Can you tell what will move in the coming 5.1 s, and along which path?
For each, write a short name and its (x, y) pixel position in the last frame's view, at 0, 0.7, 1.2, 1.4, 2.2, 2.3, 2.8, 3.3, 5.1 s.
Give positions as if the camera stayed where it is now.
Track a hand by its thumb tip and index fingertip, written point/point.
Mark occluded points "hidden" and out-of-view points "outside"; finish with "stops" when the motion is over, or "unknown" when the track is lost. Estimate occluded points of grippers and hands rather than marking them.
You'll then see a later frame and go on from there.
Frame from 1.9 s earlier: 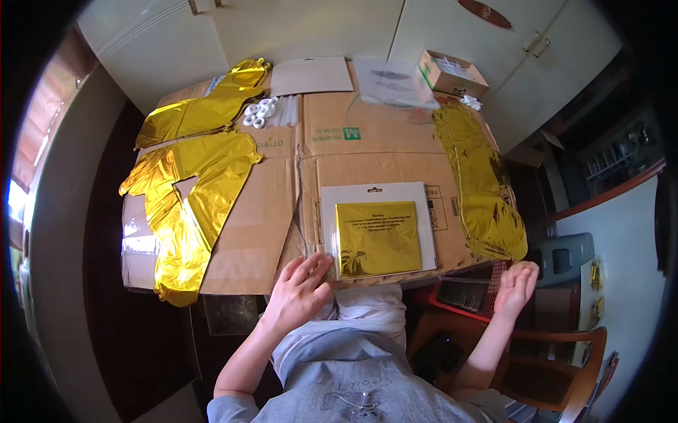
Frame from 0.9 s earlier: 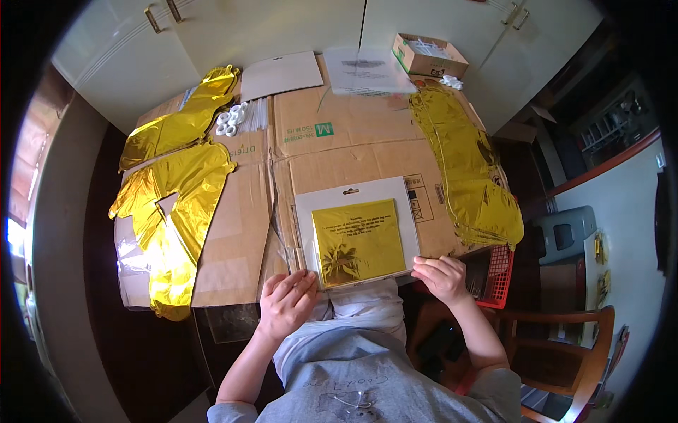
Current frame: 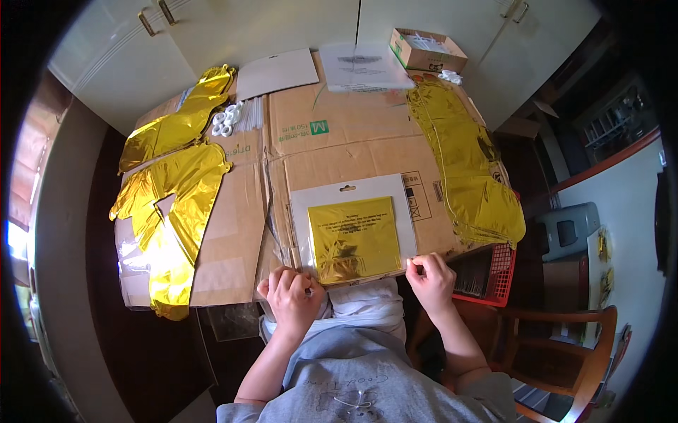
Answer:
packaged gold balloon with white backing card: (351, 232) (354, 227) (353, 228) (356, 231) (357, 236) (356, 236) (345, 229) (346, 224) (341, 242)
left hand: (308, 280)/(306, 285) (362, 300)/(352, 265) (352, 300)/(333, 264) (337, 295)/(323, 263) (312, 274)/(292, 238) (311, 273)/(288, 236) (301, 260)/(274, 231) (292, 267)/(267, 219) (300, 248)/(302, 234)
right hand: (412, 260)/(419, 262) (386, 285)/(372, 266) (427, 273)/(415, 250) (423, 278)/(413, 259) (402, 275)/(407, 260) (401, 275)/(401, 263) (398, 270)/(398, 270) (397, 263)/(397, 264) (377, 246)/(373, 223)

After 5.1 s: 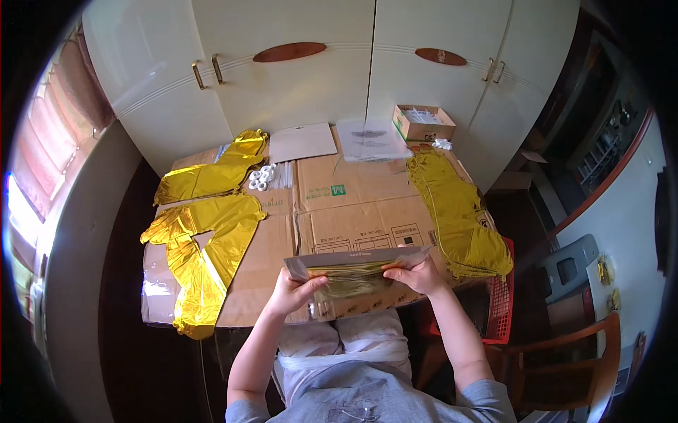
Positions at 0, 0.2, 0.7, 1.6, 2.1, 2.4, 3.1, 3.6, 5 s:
packaged gold balloon with white backing card: (356, 275) (356, 277) (384, 318) (510, 301) (482, 313) hidden hidden hidden hidden
left hand: (323, 279)/(325, 269) (313, 274)/(320, 270) (349, 312)/(348, 308) (392, 353)/(402, 340) (361, 347)/(368, 337) (387, 350)/(391, 329) (242, 355)/(240, 354) (239, 362)/(237, 362) (180, 240)/(181, 238)
right hand: (384, 278)/(381, 260) (392, 263)/(389, 255) (414, 301)/(415, 299) (509, 312)/(513, 310) (485, 317)/(487, 322) (430, 326)/(428, 331) (415, 359)/(359, 349) (359, 341)/(342, 351) (248, 235)/(244, 213)

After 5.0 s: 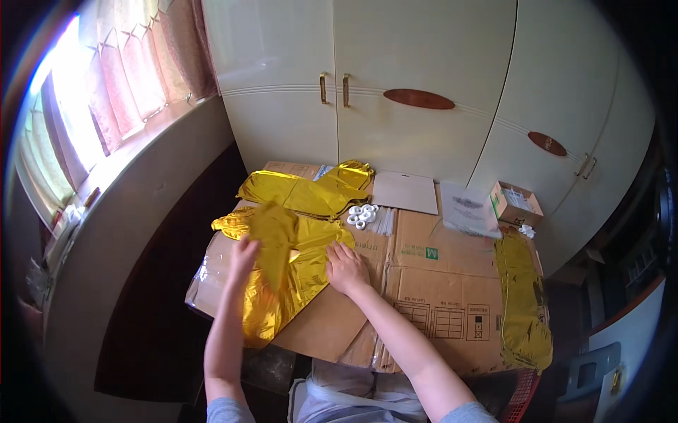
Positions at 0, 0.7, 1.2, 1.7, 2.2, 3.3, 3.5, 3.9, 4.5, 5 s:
gold foil letter A balloon: (278, 254) (106, 227) (325, 313) (417, 304) (417, 303) (424, 300) stops
left hand: (256, 243)/(257, 242) (102, 236)/(109, 223) (373, 324)/(372, 288) (392, 320)/(399, 287) unknown
right hand: (328, 265)/(331, 242) (315, 269)/(329, 240) (370, 293)/(363, 286) (450, 248)/(453, 242) (465, 267)/(466, 253) (469, 242)/(475, 235) (463, 245)/(473, 240) (468, 242)/(481, 228) (501, 330)/(508, 309) (510, 319)/(509, 312)

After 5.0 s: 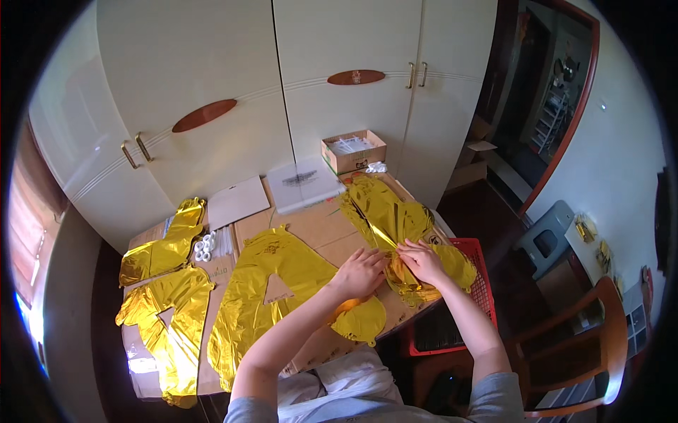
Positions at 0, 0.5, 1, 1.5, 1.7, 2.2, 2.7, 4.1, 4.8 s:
gold foil letter L balloon: (400, 233) (405, 229) (440, 191) (513, 168) (468, 178) (311, 282) (282, 283) (300, 297) (304, 300)
left hand: (382, 278)/(385, 259) (387, 270)/(389, 258) (389, 269)/(391, 259) (387, 270)/(388, 259) (376, 263)/(374, 249) (289, 285)/(271, 261) (272, 271)/(243, 250) (292, 305)/(279, 276) (301, 308)/(287, 278)
right hand: (402, 258)/(398, 252) (409, 251)/(410, 243) (470, 189)/(462, 186) (527, 160)/(523, 153) (464, 175)/(457, 173) (296, 326)/(296, 323) (291, 352)/(290, 335) (338, 292)/(333, 273) (341, 298)/(339, 272)

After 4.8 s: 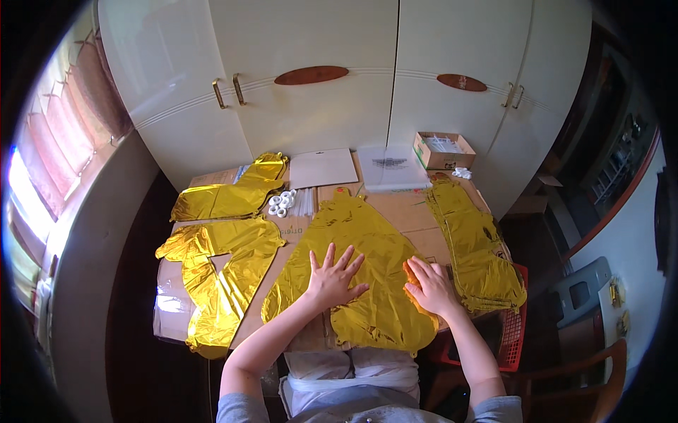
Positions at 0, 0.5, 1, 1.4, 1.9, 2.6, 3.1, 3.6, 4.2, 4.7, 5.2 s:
left hand: (366, 286)/(360, 253) (364, 285)/(357, 252) (341, 264)/(331, 233) (240, 211)/(242, 202) (240, 213)/(241, 210) (240, 211)/(241, 211) (243, 209)/(242, 210) (240, 210)/(239, 211) (236, 206)/(236, 208) (237, 208)/(236, 210) (234, 203)/(234, 209)
right hand: (407, 286)/(412, 260) (405, 289)/(412, 262) (408, 279)/(414, 254) (294, 230)/(289, 216) (261, 215)/(256, 206) (251, 198)/(257, 194) (251, 202)/(254, 197) (249, 201)/(254, 197) (254, 217)/(258, 213) (245, 205)/(251, 200) (247, 200)/(240, 195)

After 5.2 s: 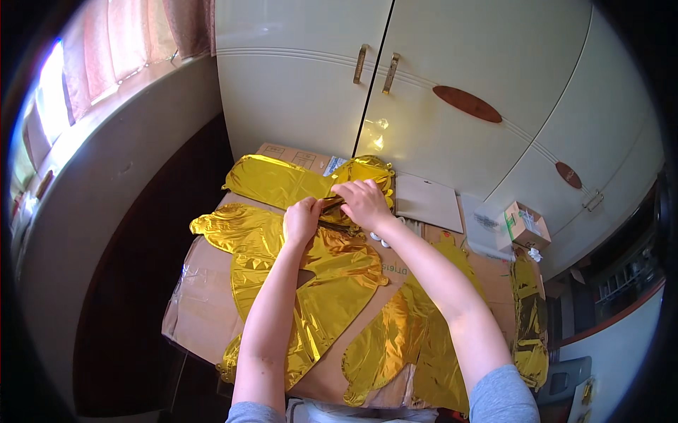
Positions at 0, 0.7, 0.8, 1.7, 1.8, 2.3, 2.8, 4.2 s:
gold foil letter balloon, long bent shape: (314, 186) (315, 185) (315, 185) (284, 114) (256, 86) (346, 175) (448, 251) (441, 329)
left hand: (322, 200)/(316, 206) (324, 204)/(320, 204) (323, 204)/(320, 204) (248, 138)/(248, 136) (212, 118)/(210, 112) (263, 193)/(277, 185) (389, 264)/(383, 253) (432, 344)/(440, 315)
right hand: (342, 204)/(335, 195) (338, 197)/(339, 193) (338, 197)/(339, 192) (334, 220)/(341, 189) (328, 221)/(336, 189) (399, 214)/(438, 135) (544, 253)/(543, 245) (459, 399)/(458, 394)

